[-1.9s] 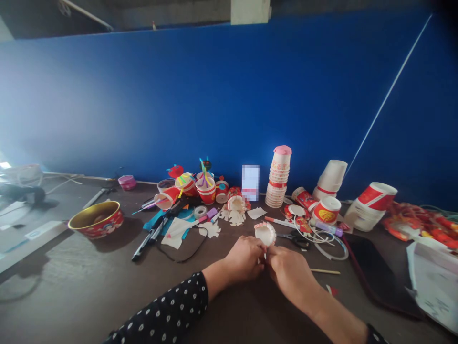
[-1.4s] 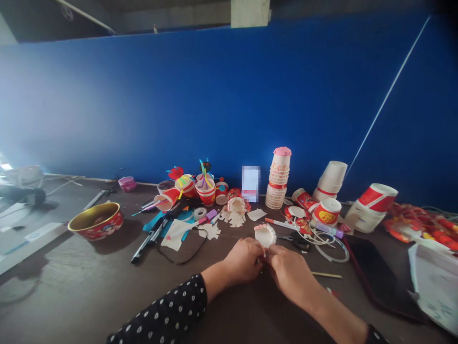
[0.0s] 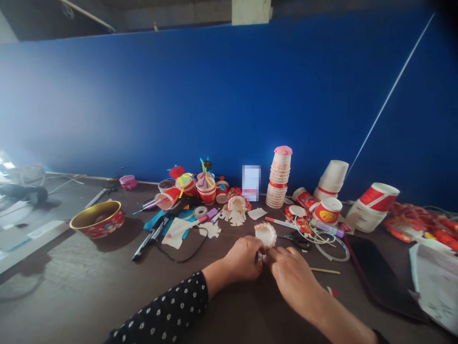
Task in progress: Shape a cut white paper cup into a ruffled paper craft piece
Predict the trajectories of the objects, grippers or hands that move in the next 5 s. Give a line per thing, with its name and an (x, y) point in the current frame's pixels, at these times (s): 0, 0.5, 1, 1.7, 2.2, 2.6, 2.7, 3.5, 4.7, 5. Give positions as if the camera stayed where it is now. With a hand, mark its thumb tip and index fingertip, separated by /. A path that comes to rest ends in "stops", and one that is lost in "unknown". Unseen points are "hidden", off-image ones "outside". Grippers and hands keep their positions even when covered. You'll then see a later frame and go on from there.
thin wooden stick: (314, 269) (314, 268) (316, 264) (311, 262) (310, 259) stops
left hand: (257, 263)/(264, 257) (262, 259)/(265, 262) (262, 258)/(263, 262) (254, 259)/(264, 253) (264, 255)/(265, 258) (264, 251)/(264, 257) (265, 251)/(264, 257) (263, 249)/(261, 257) (262, 246)/(261, 253) (261, 245)/(262, 253)
right hand: (273, 263)/(267, 267) (273, 261)/(268, 264) (281, 263)/(266, 262) (277, 261)/(266, 260) (273, 257)/(265, 256) unknown

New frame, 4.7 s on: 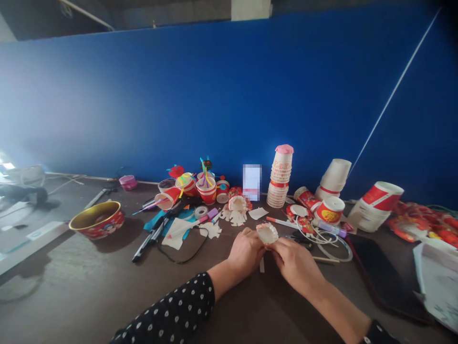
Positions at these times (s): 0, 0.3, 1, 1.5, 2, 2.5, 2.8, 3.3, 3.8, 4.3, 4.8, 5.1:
thin wooden stick: (315, 258) (313, 258) (313, 257) (315, 257) (329, 265) (313, 245) (317, 258) (315, 256) (316, 256) (317, 257) (314, 256) (313, 255)
left hand: (264, 247)/(262, 254) (263, 246)/(263, 254) (263, 245)/(263, 250) (263, 247)/(267, 250) (262, 250)/(264, 253) (264, 249)/(265, 254) (261, 250)/(266, 245) stops
right hand: (276, 248)/(268, 251) (270, 243)/(266, 250) (270, 243)/(266, 253) (276, 244)/(267, 240) (283, 247)/(276, 246) (298, 247)/(290, 249) (271, 246)/(264, 244) (270, 243)/(266, 244) (272, 243)/(267, 246) (272, 244)/(271, 250) (269, 245)/(264, 243) (271, 244)/(264, 244)

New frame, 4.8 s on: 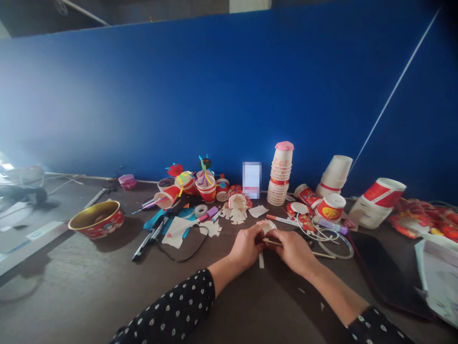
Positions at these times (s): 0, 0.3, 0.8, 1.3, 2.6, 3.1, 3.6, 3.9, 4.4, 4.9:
thin wooden stick: (315, 253) (314, 253) (328, 253) (323, 262) (324, 263) (319, 263) (317, 261) stops
left hand: (262, 246)/(263, 243) (262, 246)/(264, 244) (265, 265)/(265, 253) (264, 261)/(259, 264) (264, 262)/(264, 264) (260, 261)/(264, 262) stops
right hand: (269, 243)/(264, 241) (271, 242)/(265, 242) (279, 233)/(280, 225) (275, 250)/(273, 255) (279, 261)/(273, 265) (275, 260)/(271, 266) (277, 262)/(272, 268) (276, 261)/(273, 267) (277, 259)/(273, 264) (273, 257)/(272, 265)

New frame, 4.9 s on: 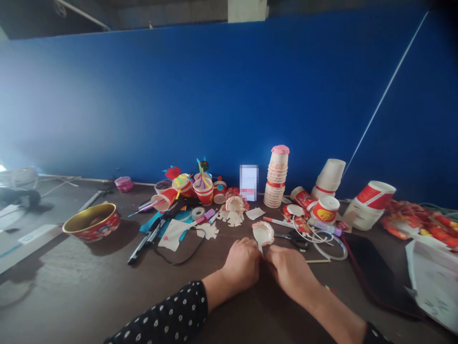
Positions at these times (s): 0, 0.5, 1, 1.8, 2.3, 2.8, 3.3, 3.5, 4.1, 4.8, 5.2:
thin wooden stick: (310, 262) (307, 262) (307, 261) (306, 259) (305, 257) (305, 260) (305, 258) (305, 257) (305, 255) stops
right hand: (270, 259)/(268, 267) (270, 259)/(263, 262) (271, 259)/(266, 267) (268, 257)/(262, 263) (269, 259)/(263, 265) (272, 260)/(264, 262) (270, 260)/(265, 267) (269, 257)/(264, 265) (269, 256)/(264, 262) (271, 258)/(261, 254) (270, 259)/(263, 259)

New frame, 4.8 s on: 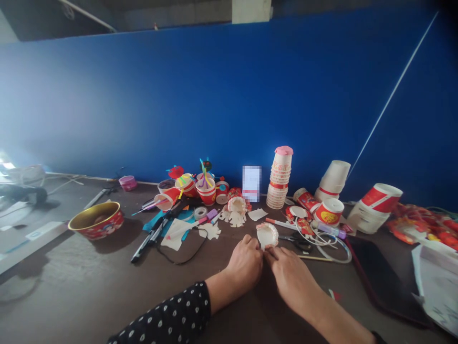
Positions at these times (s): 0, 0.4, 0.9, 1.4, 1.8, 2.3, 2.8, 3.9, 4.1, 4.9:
thin wooden stick: (304, 257) (305, 257) (305, 257) (307, 257) (307, 256) (308, 257) (310, 257) (329, 263) (317, 257) (323, 263)
left hand: (261, 257)/(260, 261) (259, 255)/(261, 257) (260, 259)/(262, 261) (260, 258)/(262, 256) (260, 261)/(263, 253) (261, 259)/(265, 253) (260, 254)/(261, 251) (265, 245)/(259, 253) (265, 247)/(259, 253) (267, 244)/(264, 253)
right hand: (273, 260)/(263, 255) (272, 261)/(265, 261) (274, 258)/(264, 253) (275, 254)/(266, 254) (274, 257)/(267, 254) (275, 255)/(266, 253) (279, 253)/(270, 252) (288, 244)/(281, 248) (300, 245)/(294, 252) (269, 234)/(267, 246)

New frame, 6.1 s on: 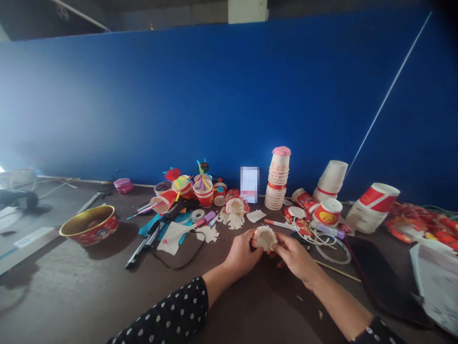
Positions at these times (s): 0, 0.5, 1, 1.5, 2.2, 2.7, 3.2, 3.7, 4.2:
left hand: (258, 249)/(263, 237) (262, 247)/(262, 238) (261, 249)/(262, 235) (259, 245)/(258, 233) (264, 247)/(261, 230) (258, 245)/(260, 234) (252, 245)/(254, 229) (257, 248)/(253, 227) (257, 256)/(258, 242)
right hand: (270, 243)/(264, 235) (265, 245)/(265, 242) (268, 245)/(267, 242) (266, 242)/(268, 240) (270, 242)/(269, 245) (269, 243)/(270, 249) (275, 221)/(266, 221) (265, 206)/(256, 217) (265, 211)/(262, 219)

